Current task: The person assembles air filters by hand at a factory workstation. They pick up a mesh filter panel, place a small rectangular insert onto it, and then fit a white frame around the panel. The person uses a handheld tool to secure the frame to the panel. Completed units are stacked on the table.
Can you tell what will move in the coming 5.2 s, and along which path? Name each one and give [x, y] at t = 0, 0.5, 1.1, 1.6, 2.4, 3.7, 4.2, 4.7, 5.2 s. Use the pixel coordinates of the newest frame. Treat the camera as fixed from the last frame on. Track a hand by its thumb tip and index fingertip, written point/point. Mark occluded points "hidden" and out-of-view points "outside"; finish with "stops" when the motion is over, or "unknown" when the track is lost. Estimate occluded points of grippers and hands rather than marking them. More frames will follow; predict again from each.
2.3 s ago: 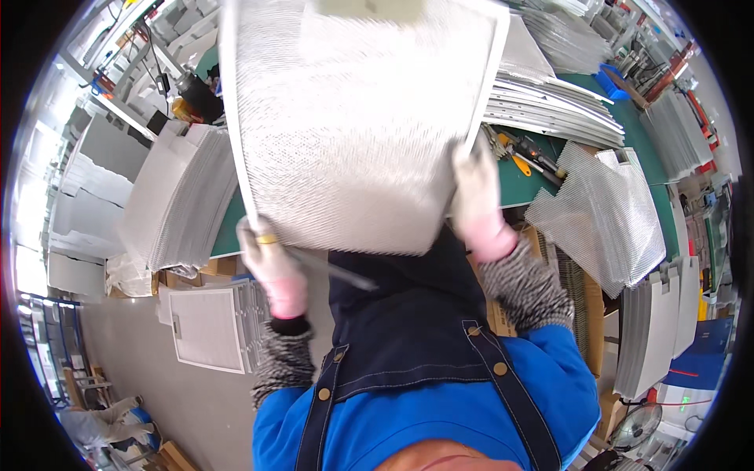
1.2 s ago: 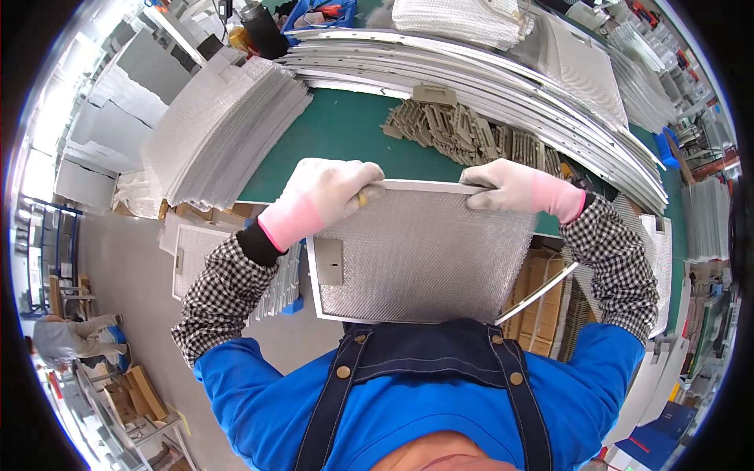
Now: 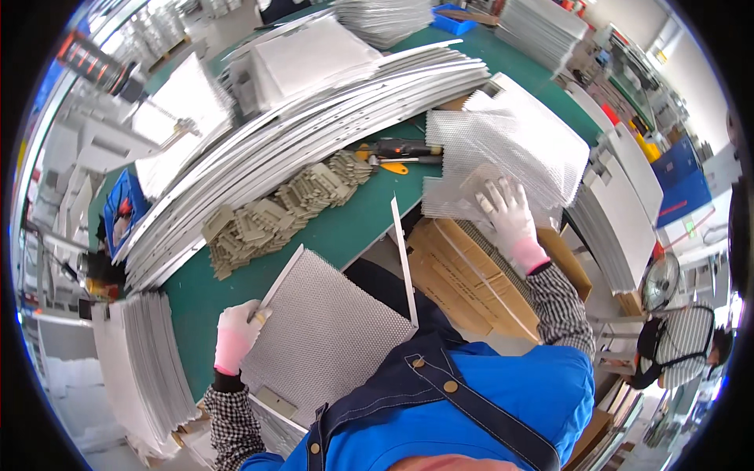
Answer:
mesh filter panel with white frame: [324, 333] [321, 331] [318, 337] [320, 339] [329, 354] [326, 343] [337, 335] [337, 345] [330, 337]
yellow plastic scraper: [391, 167] [391, 167] [376, 157] [377, 157] [253, 363] [346, 207] [368, 201] [368, 201] [355, 205]
bunch of loose shiny mesh sheets: [501, 159] [528, 122] [520, 139] stops
left hand: [268, 311]/[260, 315] [269, 302]/[262, 294] [271, 304]/[264, 299] [281, 302]/[271, 297] [288, 302]/[282, 297] [296, 297]/[286, 296] [348, 256]/[338, 246] [349, 264]/[335, 257] [340, 261]/[333, 256]
right hand: [491, 223]/[480, 192] [532, 140]/[529, 111] [389, 158]/[392, 157] [397, 152]/[397, 148] [268, 359]/[249, 368] [349, 236]/[343, 225] [369, 245]/[366, 232] [369, 252]/[364, 245] [366, 212]/[369, 201]

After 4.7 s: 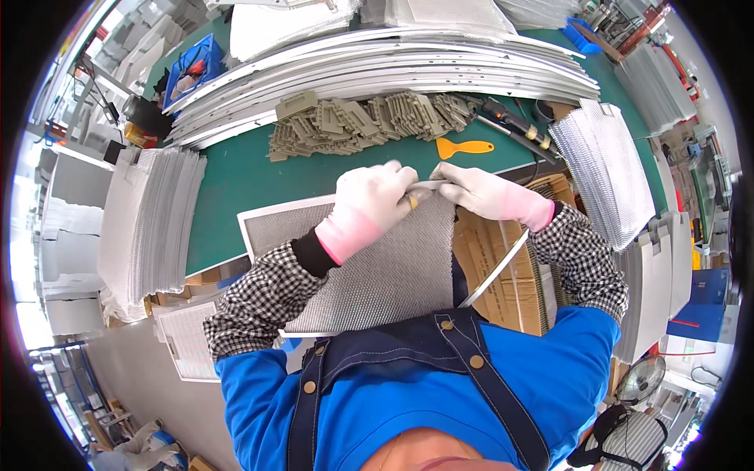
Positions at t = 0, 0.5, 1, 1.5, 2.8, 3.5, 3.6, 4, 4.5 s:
mesh filter panel with white frame: [368, 268] [361, 259] [354, 261] [361, 262] [282, 142] [344, 220] [327, 228] [331, 228] [371, 221]
yellow plastic scraper: [462, 147] [445, 146] [386, 203] [416, 195] [435, 160] stops
left hand: [418, 195]/[408, 182] [408, 190]/[401, 183] [389, 177]/[396, 176] [397, 188]/[411, 174] [145, 188]/[168, 180] [248, 193]/[195, 170] [284, 162]/[263, 111] [318, 173]/[307, 159] [330, 184]/[328, 167]
right hand: [442, 193]/[438, 185] [450, 158]/[456, 150] [419, 197]/[402, 189] [443, 197]/[418, 191] [444, 108]/[434, 81] [367, 135]/[364, 127] [330, 147]/[330, 143] [327, 156]/[319, 138] [370, 169]/[355, 146]

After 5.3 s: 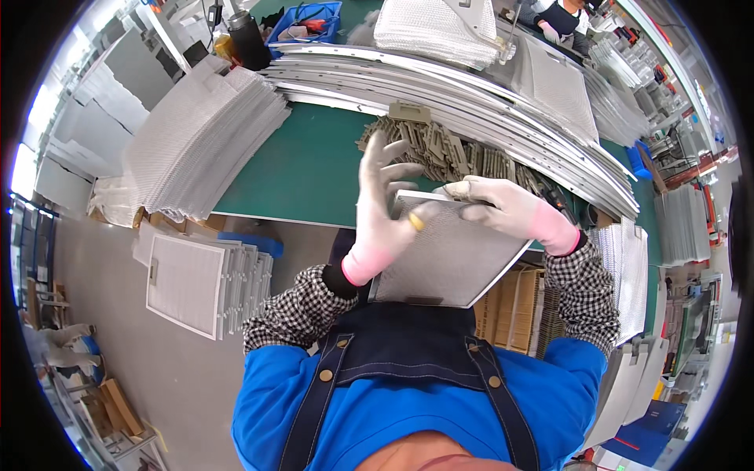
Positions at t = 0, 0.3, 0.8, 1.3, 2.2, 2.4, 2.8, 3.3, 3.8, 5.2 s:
mesh filter panel with white frame: [445, 252] [440, 262] [435, 249] [436, 258] [366, 143] [367, 149] [357, 144] [345, 142] stops
small hammer with black handle: [566, 230] [566, 230] [566, 230] [566, 230] [566, 230] [569, 247] [565, 222] [541, 146] [521, 156] [553, 245]
left hand: [441, 203]/[385, 137] [414, 248]/[428, 221] [386, 192]/[394, 173] [386, 198]/[390, 192] [472, 167]/[459, 159] [478, 171]/[466, 151] [477, 158]/[457, 127] [469, 154]/[453, 134] [473, 152]/[457, 133] [464, 159]/[444, 141]
right hand: [461, 218]/[445, 196] [486, 242]/[453, 224] [421, 206]/[420, 184] [413, 222]/[426, 193] [542, 206]/[542, 206] [541, 215]/[543, 214] [568, 201]/[550, 204] [527, 135]/[522, 111] [516, 154]/[514, 131] [547, 241]/[550, 230]

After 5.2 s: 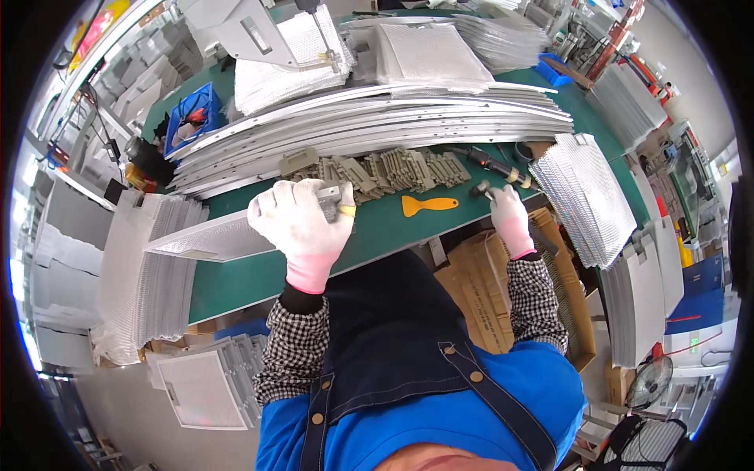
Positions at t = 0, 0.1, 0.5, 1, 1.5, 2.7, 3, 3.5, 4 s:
mesh filter panel with white frame: [238, 233] [239, 233] [234, 234] [243, 221] [246, 218] [275, 303] [265, 278] [353, 264] [358, 265]
small hammer with black handle: [497, 203] [486, 194] [474, 192] stops
hanging power screwdriver with gray feeder: [253, 29] [253, 29] [253, 29] [257, 77] [299, 56] [397, 40] [311, 115] [287, 118] [293, 125]
left hand: [346, 187]/[316, 184] [347, 186]/[318, 184] [335, 181]/[310, 180] [334, 167]/[317, 152] [342, 176]/[330, 163] [171, 344]/[178, 320] [167, 299]/[172, 282] [325, 244]/[316, 221] [338, 246]/[328, 218]
right hand: [492, 200]/[490, 189] [483, 197]/[482, 184] [345, 11]/outside unknown

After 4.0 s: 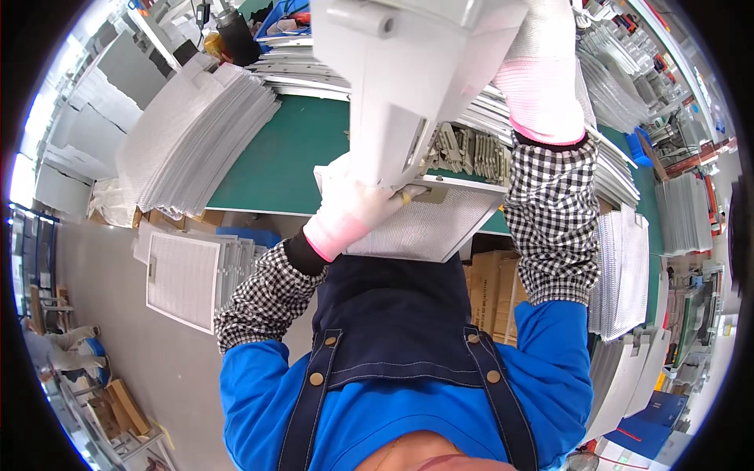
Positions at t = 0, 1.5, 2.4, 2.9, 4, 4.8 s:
mesh filter panel with white frame: [412, 220] [129, 242] [180, 288] stops
hanging power screwdriver with gray feeder: [412, 65] outside stops
notched gray mesh sheet: [165, 135] [165, 135] [165, 135] [159, 127] [412, 196] [419, 205]
thin see-through mesh sheet: hidden hidden [651, 87] [670, 165] [565, 155] [423, 223]
left hand: [413, 191]/[418, 160] [104, 302]/[107, 288] [125, 303]/[120, 322] [213, 108]/[208, 84] [328, 100]/[373, 92] [350, 112]/[392, 111]
right hand: outside [568, 79]/[581, 89] [646, 96]/[646, 79] [676, 194]/[679, 180] [587, 228]/[585, 207] [482, 239]/[477, 222]

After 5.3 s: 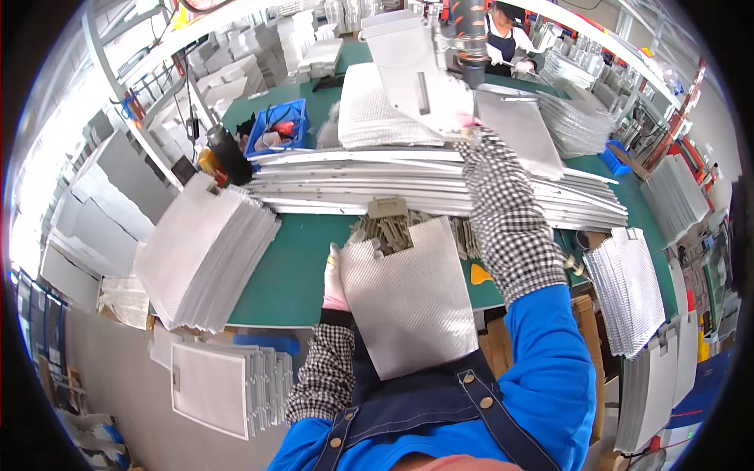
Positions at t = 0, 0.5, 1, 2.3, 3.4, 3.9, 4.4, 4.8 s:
corrugated silver mesh sheet: [379, 100] [378, 100] [398, 56] [370, 105] [385, 104] [400, 103] [389, 108] [390, 116]
right hand: [431, 104]/[447, 95] [420, 94]/[431, 80] [438, 84]/[443, 74] [406, 106]/[418, 78] [438, 94]/[444, 87] [443, 72]/[452, 58] [450, 85]/[457, 80] [424, 93]/[427, 79]

